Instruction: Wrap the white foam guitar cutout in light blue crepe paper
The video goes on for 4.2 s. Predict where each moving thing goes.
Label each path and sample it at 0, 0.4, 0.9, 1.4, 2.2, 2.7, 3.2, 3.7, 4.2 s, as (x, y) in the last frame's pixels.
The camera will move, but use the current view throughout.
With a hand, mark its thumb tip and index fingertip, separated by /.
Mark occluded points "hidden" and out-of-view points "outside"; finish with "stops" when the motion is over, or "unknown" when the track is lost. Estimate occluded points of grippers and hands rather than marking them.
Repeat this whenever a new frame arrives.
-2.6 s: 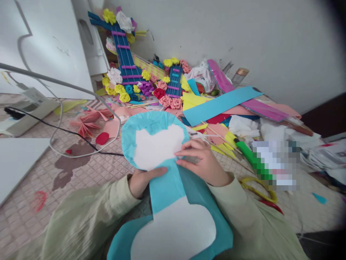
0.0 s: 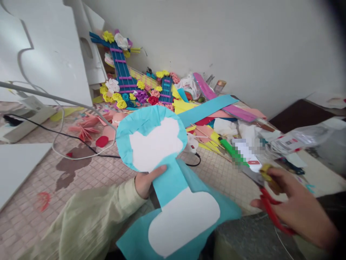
scissors with red and yellow handles: (266, 190) (215, 169) (212, 167) (208, 166) (212, 169) (211, 174) (206, 172) stops
left hand: (167, 164)/(159, 150) (168, 163)/(160, 150) (170, 163)/(163, 153) (169, 164)/(165, 155) (157, 172)/(153, 177) (172, 161)/(174, 162) (172, 161)/(173, 163) stops
right hand: (244, 194)/(253, 172) (211, 181)/(217, 160) (212, 171)/(214, 158) (208, 171)/(210, 160) (211, 174)/(212, 164) (211, 179)/(212, 169) (207, 176)/(208, 167) (208, 175)/(211, 164) (205, 174)/(209, 165)

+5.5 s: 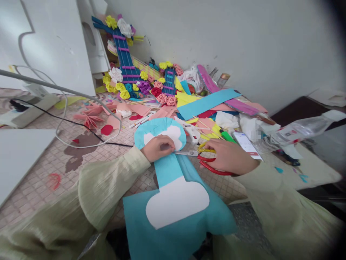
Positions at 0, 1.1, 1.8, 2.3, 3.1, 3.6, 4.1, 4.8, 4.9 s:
white foam guitar cutout with light blue crepe paper: (169, 171) (169, 171) (167, 169) (167, 169) (168, 169) (175, 167) (172, 159) (165, 156) (165, 156)
scissors with red and yellow handles: (202, 155) (199, 154) (235, 164) (229, 166) (240, 169) stops
left hand: (175, 150)/(175, 151) (173, 146)/(173, 147) (88, 206)/(95, 198) unknown
right hand: (200, 165)/(205, 151) (197, 164)/(205, 152) (228, 164)/(233, 163) (231, 168)/(230, 165) (174, 163)/(167, 155) (189, 153)/(182, 150) (190, 145)/(188, 149) (207, 155)/(195, 153) (197, 174)/(191, 163)

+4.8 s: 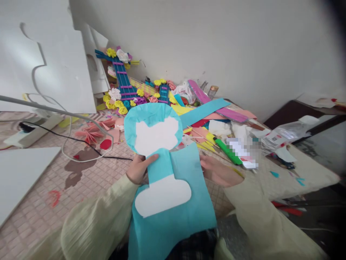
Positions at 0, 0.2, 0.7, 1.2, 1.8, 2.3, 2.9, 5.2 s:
white foam guitar cutout with light blue crepe paper: (161, 167) (160, 167) (157, 166) (161, 162) (159, 156) (158, 151) (156, 149) (167, 158)
scissors with red and yellow handles: (234, 170) (234, 170) (234, 170) (234, 170) (234, 170) (234, 170) (224, 174) (176, 254)
left hand: (159, 155)/(157, 150) (159, 155)/(156, 147) (157, 153)/(155, 148) (153, 146)/(159, 149) (96, 219)/(118, 203) (154, 199)/(148, 177) (131, 177)/(129, 165) (150, 195)/(145, 178)
right hand: (197, 164)/(187, 162) (190, 183)/(184, 172) (184, 178)/(180, 178) (183, 180)/(179, 167) unknown

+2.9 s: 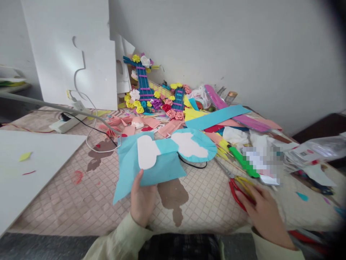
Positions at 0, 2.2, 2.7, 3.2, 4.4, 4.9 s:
white foam guitar cutout with light blue crepe paper: (167, 147) (178, 158) stops
scissors with red and yellow handles: (236, 184) (177, 245) (180, 242) (179, 236) hidden hidden
left hand: (142, 169)/(141, 158) (157, 188)/(155, 173) (154, 189)/(160, 175) (154, 190)/(155, 173) (155, 191)/(159, 175) (156, 189)/(161, 174)
right hand: (238, 193)/(241, 184) outside/(157, 252) outside outside/(163, 239) unknown

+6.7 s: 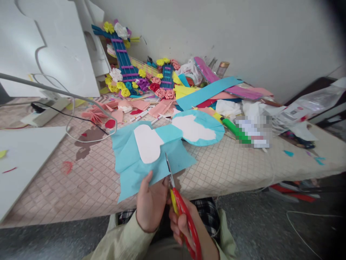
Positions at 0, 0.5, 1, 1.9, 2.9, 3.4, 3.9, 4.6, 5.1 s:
right hand: (179, 215)/(167, 206) (169, 208)/(166, 203) (170, 215)/(165, 204) (171, 206)/(166, 204) unknown

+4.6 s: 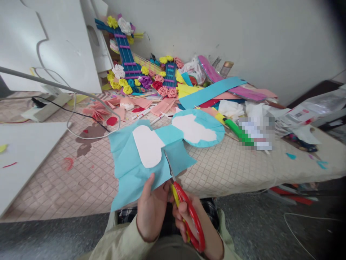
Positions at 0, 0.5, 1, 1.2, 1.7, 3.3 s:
scissors with red and yellow handles: (175, 186) (176, 185) (176, 185) (176, 185) (176, 185) (237, 164)
left hand: (155, 171)/(159, 159) (155, 173)/(161, 160) (155, 172)/(161, 160) (155, 173)/(161, 160) (156, 173)/(162, 163) (158, 178)/(171, 174)
right hand: (176, 202)/(168, 203) (177, 199)/(170, 204) (178, 198)/(173, 204) (180, 195)/(174, 206) (179, 194)/(174, 203) (244, 163)/(248, 158)

